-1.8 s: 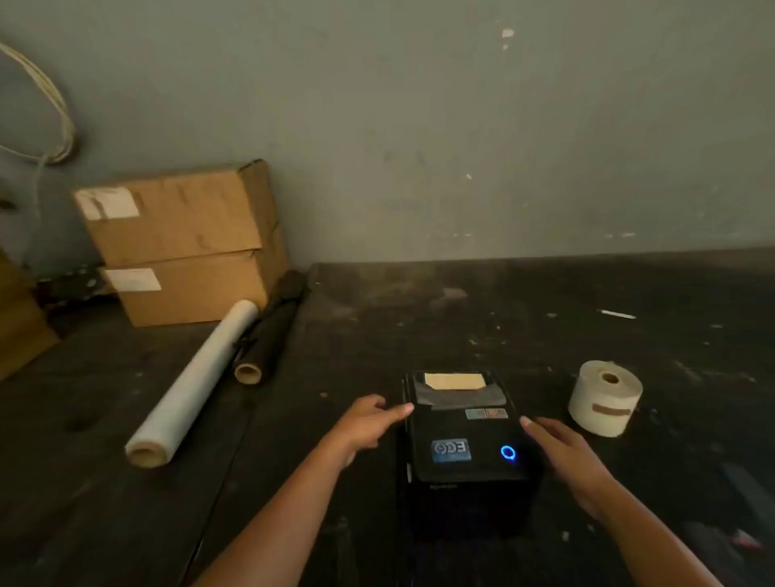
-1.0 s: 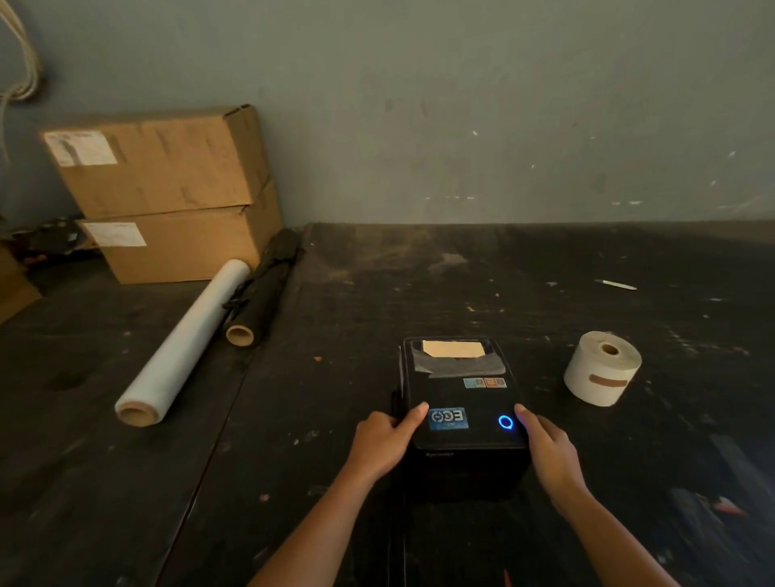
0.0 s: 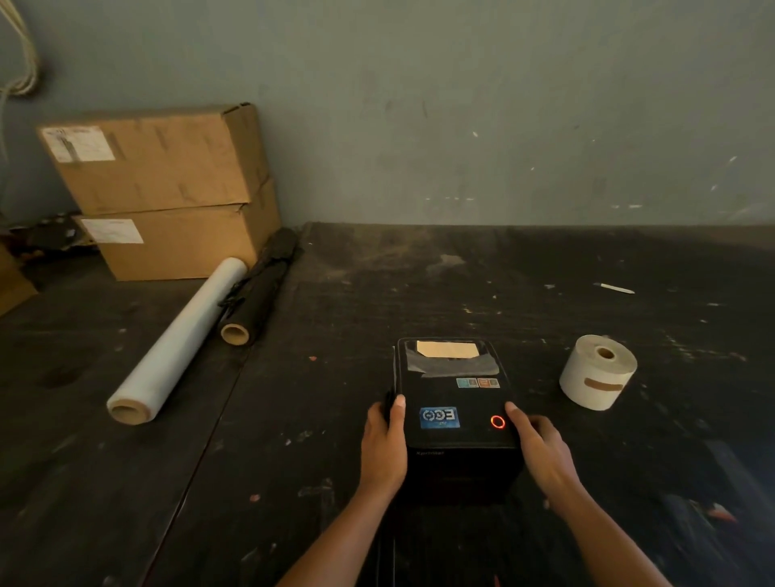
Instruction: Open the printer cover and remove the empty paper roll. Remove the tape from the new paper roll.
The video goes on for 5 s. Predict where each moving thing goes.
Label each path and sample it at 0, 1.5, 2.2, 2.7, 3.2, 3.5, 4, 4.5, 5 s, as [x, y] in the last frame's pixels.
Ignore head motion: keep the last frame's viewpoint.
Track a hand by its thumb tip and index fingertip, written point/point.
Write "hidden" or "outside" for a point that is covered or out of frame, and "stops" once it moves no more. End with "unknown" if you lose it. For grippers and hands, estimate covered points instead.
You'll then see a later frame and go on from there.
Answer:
black label printer with hinged cover: [454, 397] [443, 322] stops
empty brown cardboard core: hidden [447, 380] [451, 379] [498, 366] [586, 408] [621, 410] [639, 441] [675, 399] [619, 407]
black roll spindle bracket: hidden [481, 377] [483, 380] [541, 379] [625, 408] [656, 408] [672, 436] [708, 395] [691, 406]
black spindle end plate: hidden [414, 380] [418, 375] [460, 357] [538, 400] [576, 407] [544, 445] hidden hidden
left hand: [400, 393]/[393, 396] [403, 319]/[389, 323] [423, 364]/[426, 369] [463, 332]/[473, 347] [542, 380]/[543, 393] [569, 379]/[568, 395] [549, 448]/[528, 439] [638, 374]/[633, 388] [597, 409]/[585, 406]
right hand: [511, 401]/[517, 410] [484, 358]/[493, 341] [479, 383]/[476, 369] [536, 362]/[523, 361] [627, 387]/[605, 388] [659, 389]/[635, 392] [669, 417]/[648, 425] [699, 377]/[683, 383] [733, 392]/[711, 397]

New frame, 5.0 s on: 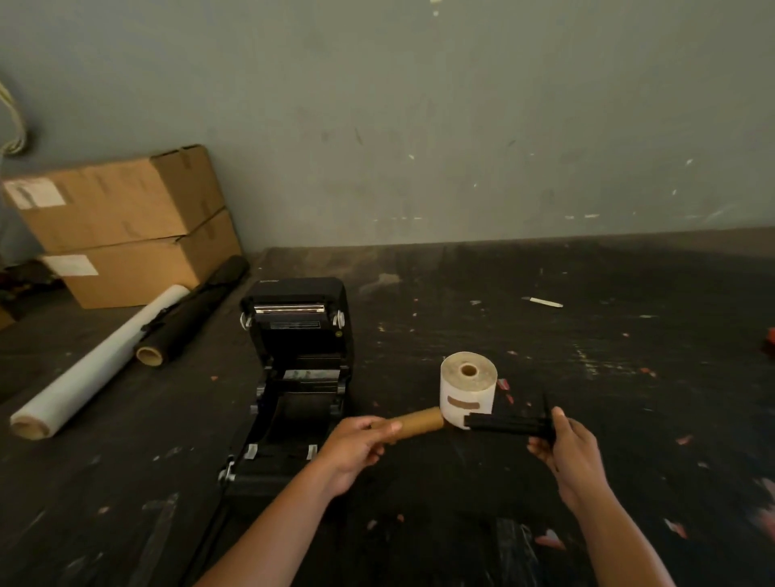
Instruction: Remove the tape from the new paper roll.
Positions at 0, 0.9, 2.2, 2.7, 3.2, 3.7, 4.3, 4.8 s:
white label paper roll: [467, 387] [467, 387] [472, 391] [469, 392] [458, 392] [450, 385] [454, 385] [457, 388]
empty brown cardboard core: [409, 425] [416, 488] stops
black roll spindle bracket: [511, 425] [478, 512] hidden hidden hidden hidden hidden [482, 512]
strip of brown tape: [463, 403] [463, 403] [463, 403] [463, 403] [461, 398] [453, 383] [485, 413] [511, 438]
left hand: [400, 426]/[401, 424] [413, 494]/[400, 464] [472, 398]/[492, 353] [483, 396]/[492, 354] [472, 382]/[470, 348] [462, 367]/[453, 341] [465, 367]/[454, 342] [467, 371]/[456, 342]
right hand: [551, 410]/[536, 415] [512, 482]/[507, 484] [475, 414]/[472, 410] [482, 409]/[480, 401] [475, 393]/[472, 387] [468, 378]/[463, 372] [475, 405]/[471, 403] [522, 432]/[521, 430]

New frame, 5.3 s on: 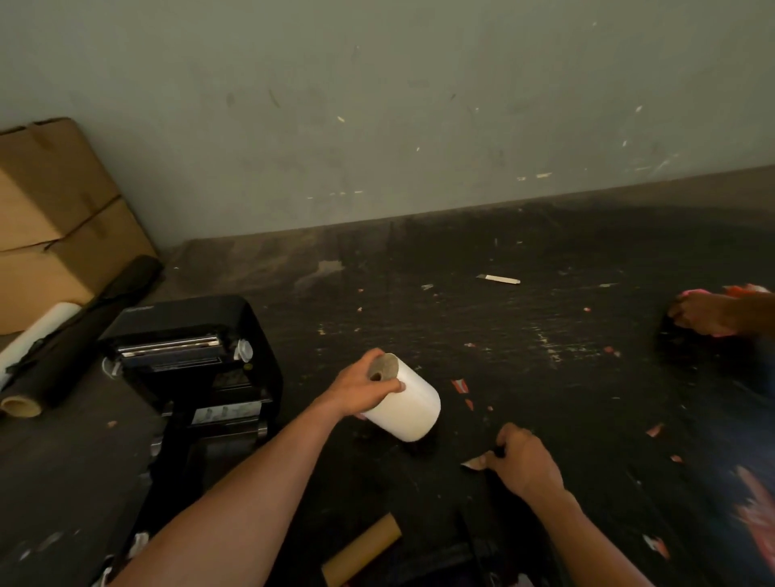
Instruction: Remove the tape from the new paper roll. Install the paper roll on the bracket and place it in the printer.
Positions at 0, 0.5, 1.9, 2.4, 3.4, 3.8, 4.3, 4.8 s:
white label paper roll: [401, 399] [368, 450] [319, 487] [363, 511] [306, 463] [306, 448] [306, 454] [314, 453]
black roll spindle bracket: [446, 558] [446, 558] hidden hidden [456, 494] [424, 387] [402, 391] [377, 395]
strip of brown tape: [478, 461] hidden [461, 484] stops
left hand: [403, 384]/[389, 351] [338, 440]/[347, 429] [316, 486]/[306, 447] [334, 492]/[363, 469] [274, 458]/[294, 445] [261, 446]/[306, 418] [240, 482]/[319, 420] [270, 467]/[323, 419]
right hand: [483, 455]/[494, 441] [389, 427]/[384, 438] [328, 516]/[335, 485] [376, 504]/[400, 486] [460, 483]/[480, 459] [440, 373]/[466, 334] [356, 405]/[380, 346] [362, 414]/[368, 380]

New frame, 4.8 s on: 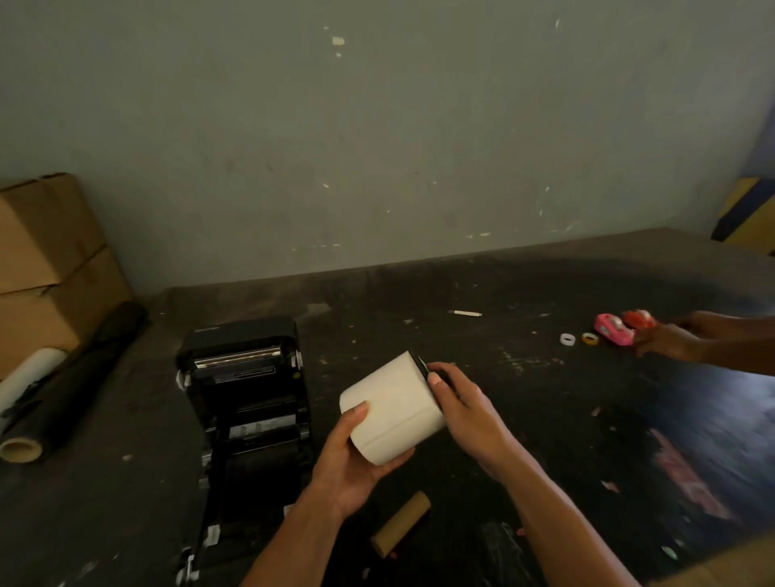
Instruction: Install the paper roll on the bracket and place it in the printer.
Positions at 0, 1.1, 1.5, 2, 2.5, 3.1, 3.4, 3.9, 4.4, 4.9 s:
white label paper roll: [392, 409] [463, 435] [471, 434] [468, 432] [463, 438] [422, 416] [396, 406] [356, 399] [263, 426] [210, 426]
black roll spindle bracket: [425, 372] [419, 430] [428, 430] [422, 428] [416, 433] [375, 416] [361, 411] [338, 403] [313, 395] [253, 406]
black spindle end plate: hidden [356, 495] [358, 488] [357, 486] [372, 480] [364, 413] [345, 407] [306, 405] [211, 440] hidden
left hand: [379, 407]/[385, 395] [364, 507]/[358, 477] [357, 508]/[354, 495] [362, 509]/[356, 492] [377, 489]/[369, 472] [356, 398]/[360, 376] [345, 393]/[343, 368] [302, 393]/[304, 382] [207, 424]/[238, 423] [172, 421]/[190, 425]
right hand: [428, 374]/[422, 359] [482, 418]/[474, 422] [492, 417]/[483, 421] [489, 415]/[480, 414] [483, 420]/[476, 420] [441, 398]/[439, 393] [409, 389]/[422, 383] [367, 388]/[390, 363] [262, 407]/[308, 374] [260, 395]/[250, 390]

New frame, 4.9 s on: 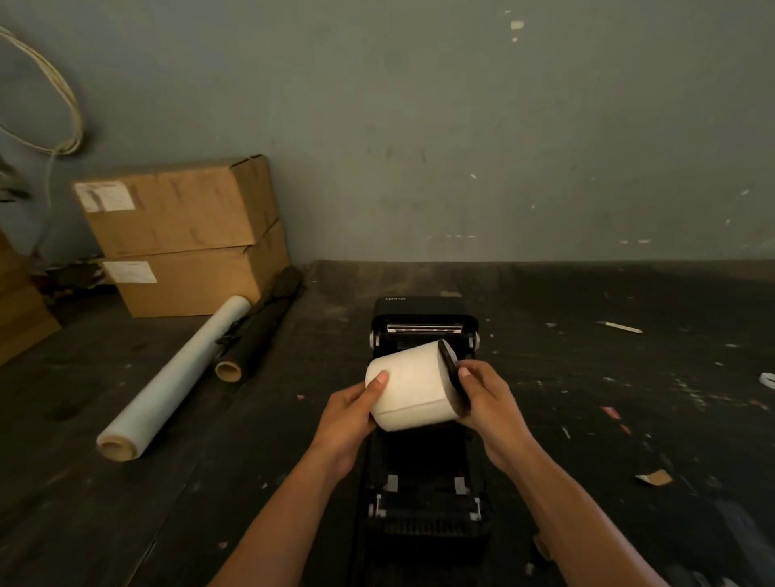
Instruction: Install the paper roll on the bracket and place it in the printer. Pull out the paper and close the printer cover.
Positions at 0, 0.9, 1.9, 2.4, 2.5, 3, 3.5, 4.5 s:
white label paper roll: [414, 386] [419, 403] [424, 427] [426, 430] [426, 430] [425, 430] [423, 431] [426, 438]
black roll spindle bracket: [454, 376] [458, 403] [461, 423] [463, 427] [464, 427] hidden hidden hidden
left hand: [387, 375]/[396, 381] [406, 393]/[397, 382] [414, 427]/[403, 416] [418, 427]/[392, 403] [419, 429]/[398, 407] [407, 442]/[387, 440] [402, 452]/[389, 446] [402, 466]/[398, 470]
right hand: [461, 368]/[449, 361] [458, 405]/[450, 399] [462, 429]/[453, 417] [466, 443]/[456, 418] [467, 434]/[456, 415] [447, 445]/[457, 445] [450, 458]/[453, 465] [453, 463]/[455, 474]

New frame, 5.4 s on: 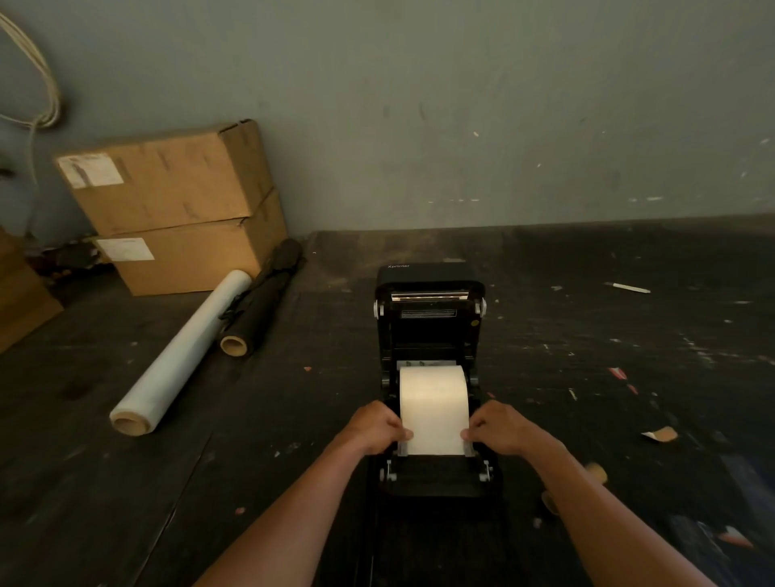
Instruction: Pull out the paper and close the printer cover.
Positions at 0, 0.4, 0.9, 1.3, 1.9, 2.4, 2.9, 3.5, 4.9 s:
left hand: [410, 430]/[408, 437] [407, 432]/[403, 436] [408, 435]/[401, 433] [407, 436]/[400, 437] [420, 453]/[419, 433] [416, 453]/[412, 457] [418, 464]/[426, 453] [417, 517]/[423, 521] [401, 282]/[373, 251]
right hand: [461, 430]/[467, 442] [459, 432]/[464, 436] [439, 445]/[434, 438] [435, 446]/[435, 444] [444, 460]/[433, 441] [436, 459]/[433, 446] [446, 465]/[442, 464] [459, 518]/[450, 513] [485, 323]/[485, 296]

